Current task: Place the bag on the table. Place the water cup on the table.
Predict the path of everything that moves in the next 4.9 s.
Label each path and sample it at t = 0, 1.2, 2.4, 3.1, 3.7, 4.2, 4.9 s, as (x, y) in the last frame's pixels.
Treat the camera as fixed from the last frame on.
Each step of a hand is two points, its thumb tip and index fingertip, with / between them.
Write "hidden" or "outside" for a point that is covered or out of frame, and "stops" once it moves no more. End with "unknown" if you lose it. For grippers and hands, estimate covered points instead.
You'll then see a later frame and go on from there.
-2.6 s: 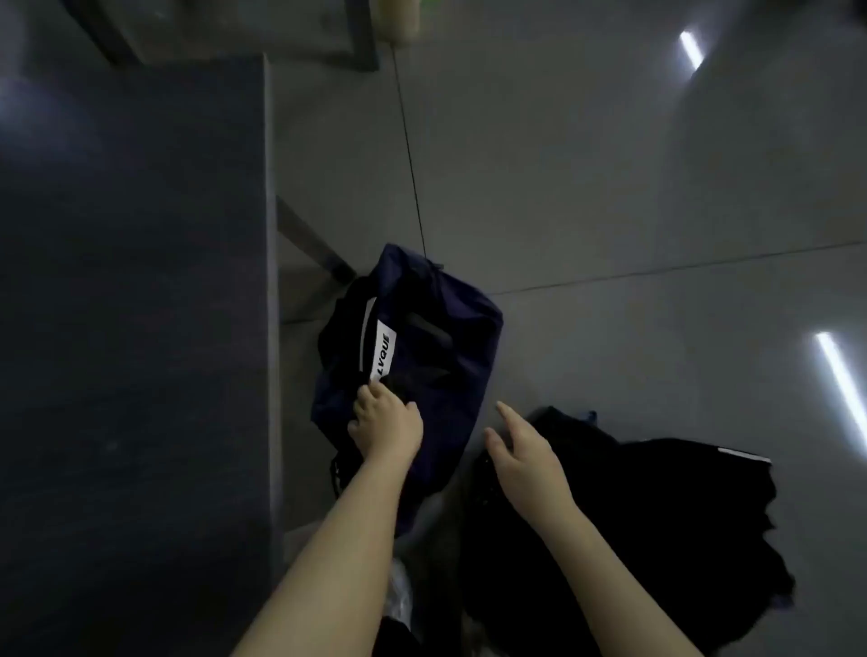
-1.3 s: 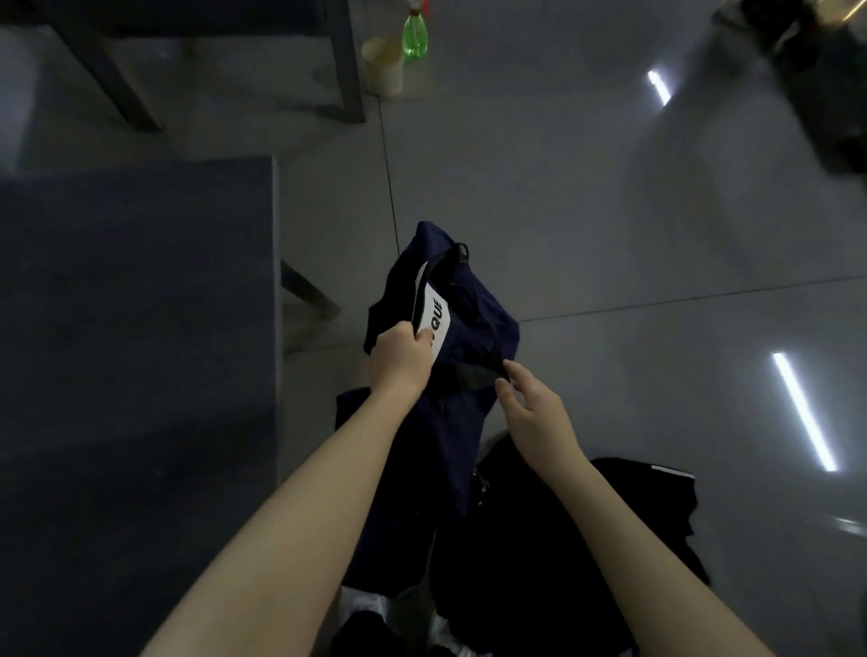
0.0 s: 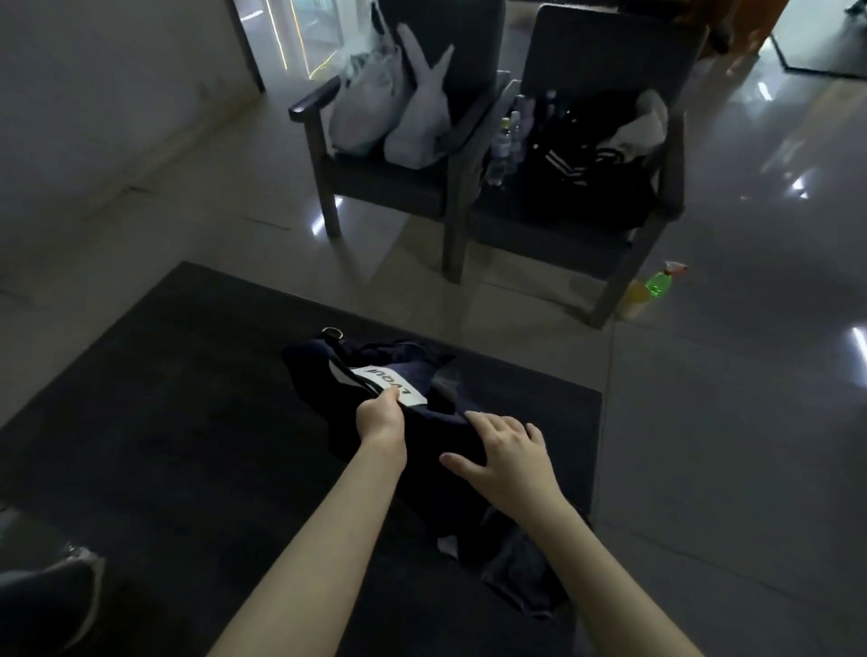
navy duffel bag with white label: (420, 427) (328, 372) stops
black water cup: hidden hidden outside outside outside (667, 584) (504, 418)
left hand: (400, 390)/(403, 399) (356, 382)/(350, 378) outside outside/(605, 653) (624, 656)/(620, 654) (569, 592)/(569, 544) (454, 569)/(461, 497)
right hand: (443, 448)/(467, 404) (435, 427)/(443, 400) outside outside outside (649, 608)/(689, 564) (495, 434)/(516, 391)

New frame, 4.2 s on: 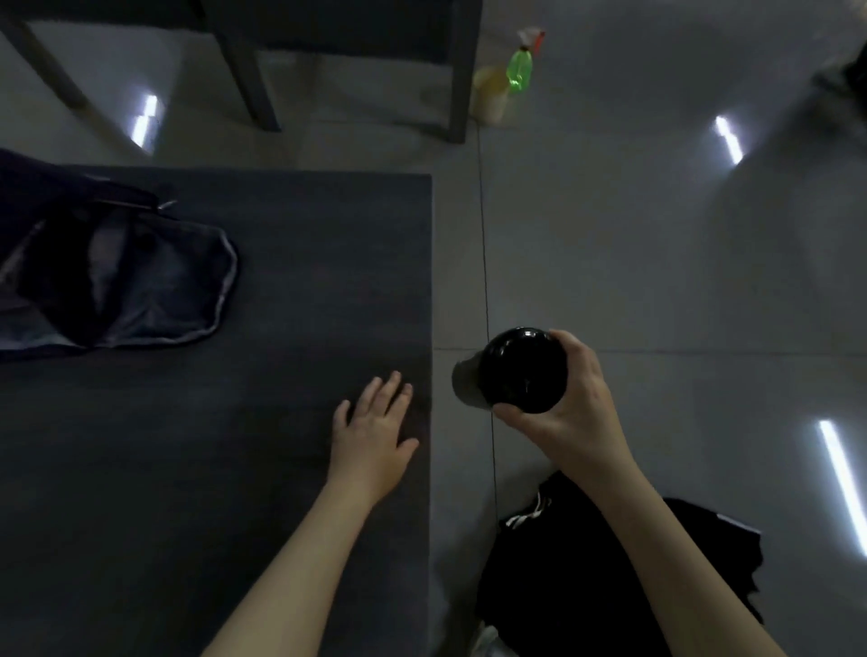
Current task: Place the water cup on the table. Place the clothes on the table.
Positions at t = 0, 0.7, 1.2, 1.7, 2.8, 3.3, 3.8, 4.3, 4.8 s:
black water cup: (516, 371) (264, 230) (243, 198) stops
black SPORTS T-shirt with striped sleeves: (603, 576) (603, 576) (603, 576) (603, 576) (603, 576) (637, 578) (637, 567) (634, 555) (714, 571)
black garment with white stripes: (569, 569) (569, 569) (569, 569) (569, 569) (569, 569) (598, 565) (603, 559) (607, 548) (662, 547)
left hand: (416, 429)/(409, 374) (262, 460)/(256, 368) (260, 461)/(257, 368) (338, 430)/(330, 377) (574, 544)/(547, 502) (581, 535)/(550, 499) (607, 539)/(577, 530) (622, 540)/(600, 535) (723, 537)/(634, 501)
right hand: (494, 410)/(540, 335) (235, 251)/(255, 175) (220, 229)/(268, 148) (412, 410)/(432, 372) (629, 576)/(665, 575) (629, 581)/(666, 604) (619, 552)/(627, 559) (630, 551)/(631, 547) (701, 558)/(706, 550)

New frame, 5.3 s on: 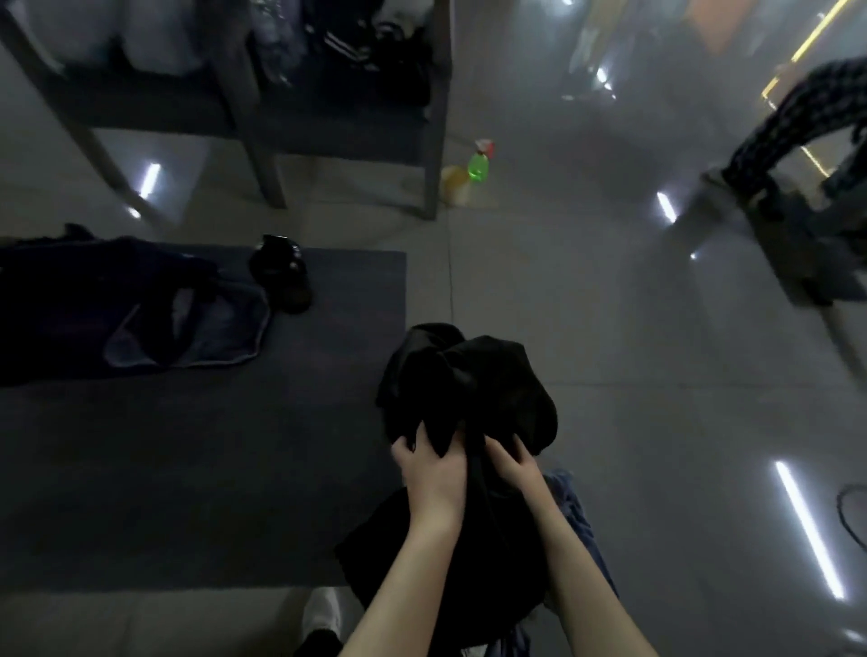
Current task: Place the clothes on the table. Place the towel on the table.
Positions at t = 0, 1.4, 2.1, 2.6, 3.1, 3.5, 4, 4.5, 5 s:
black SPORTS T-shirt with striped sleeves: (467, 447) (76, 448) (34, 440) (43, 450) stops
black garment with white stripes: (447, 447) outside outside outside stops
blue towel: (576, 522) (576, 522) (576, 522) (576, 522) (576, 522) (576, 522) (534, 544) (529, 543) (557, 523)
left hand: (457, 419)/(440, 411) (51, 469)/(5, 460) outside (250, 478)/(253, 466) (502, 536)/(493, 524) (502, 542)/(494, 527) (506, 522)/(492, 507) (537, 515)/(527, 523) (547, 500)/(559, 513)
right hand: (481, 435)/(508, 429) (85, 494)/(123, 458) (53, 460)/(77, 420) (284, 486)/(298, 462) (531, 560)/(543, 550) (539, 581)/(551, 575) (542, 552)/(568, 545) (527, 537)/(535, 536) (548, 534)/(565, 524)

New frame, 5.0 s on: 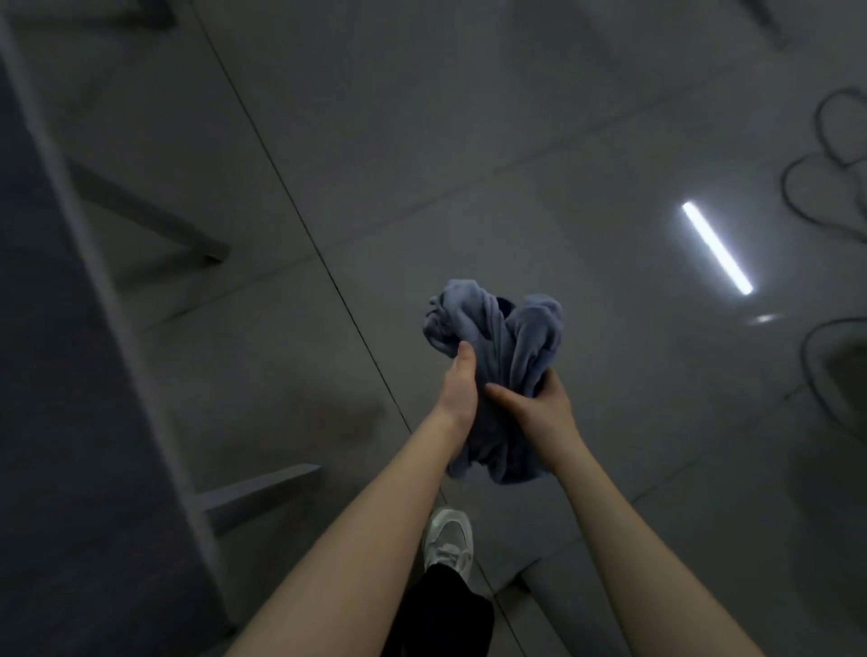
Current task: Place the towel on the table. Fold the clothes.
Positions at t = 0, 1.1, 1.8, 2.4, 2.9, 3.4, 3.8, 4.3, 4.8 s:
blue towel: (496, 366) outside outside outside outside stops
left hand: (468, 341)/(495, 350) outside outside outside outside outside outside outside outside
right hand: (487, 387)/(508, 360) outside outside outside outside outside outside outside outside

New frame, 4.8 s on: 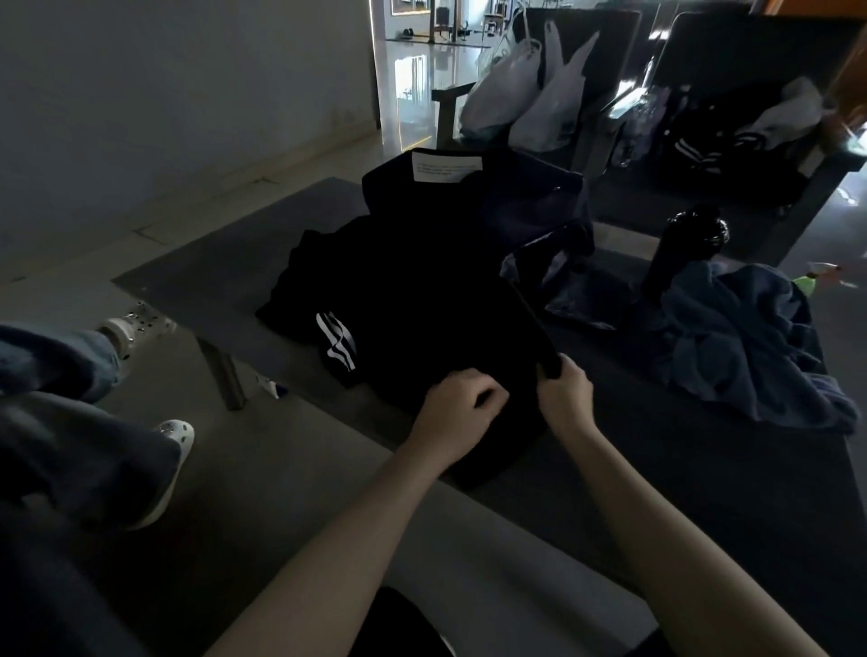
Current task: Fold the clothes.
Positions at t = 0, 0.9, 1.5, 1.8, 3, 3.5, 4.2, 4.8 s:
black SPORTS T-shirt with striped sleeves: (488, 373) (637, 465) (679, 478) (696, 470) (750, 497) (798, 510) (768, 509) (749, 518)
left hand: (503, 390)/(500, 393) (615, 426)/(629, 384) (615, 433)/(616, 437) (660, 379)/(652, 397) (702, 403)/(690, 396) (704, 403)/(710, 419) (684, 368)/(664, 366) (585, 287)/(592, 306)
right hand: (546, 373)/(538, 363) (689, 424)/(685, 382) (795, 386)/(785, 424) (806, 463)/(805, 464) outside outside outside outside

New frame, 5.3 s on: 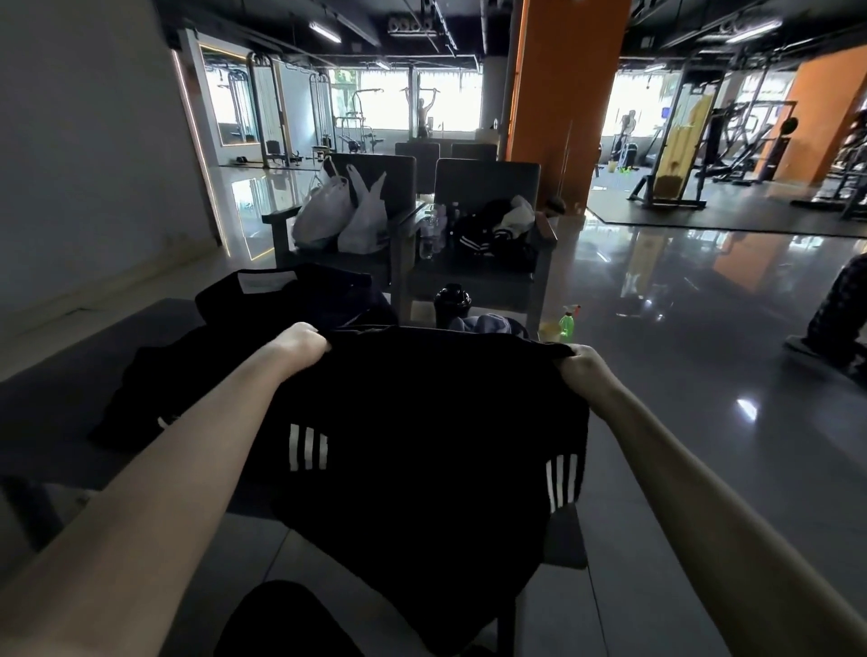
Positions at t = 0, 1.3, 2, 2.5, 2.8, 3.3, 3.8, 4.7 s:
black SPORTS T-shirt with striped sleeves: (433, 454) (437, 420) (444, 432) (429, 461) (432, 461) (430, 464) (436, 456) (441, 444)
left hand: (319, 351)/(329, 358) (390, 343)/(385, 329) (403, 425)/(397, 418) (348, 466)/(340, 440) (336, 470)/(327, 465) (350, 479)/(345, 477) (339, 414)/(340, 411) (341, 424)/(322, 397)
right hand: (545, 361)/(541, 372) (504, 339)/(513, 328) (475, 421)/(475, 423) (493, 463)/(503, 439) (503, 473)/(528, 454) (516, 509)/(523, 521) (523, 433)/(520, 428) (516, 460)/(519, 429)

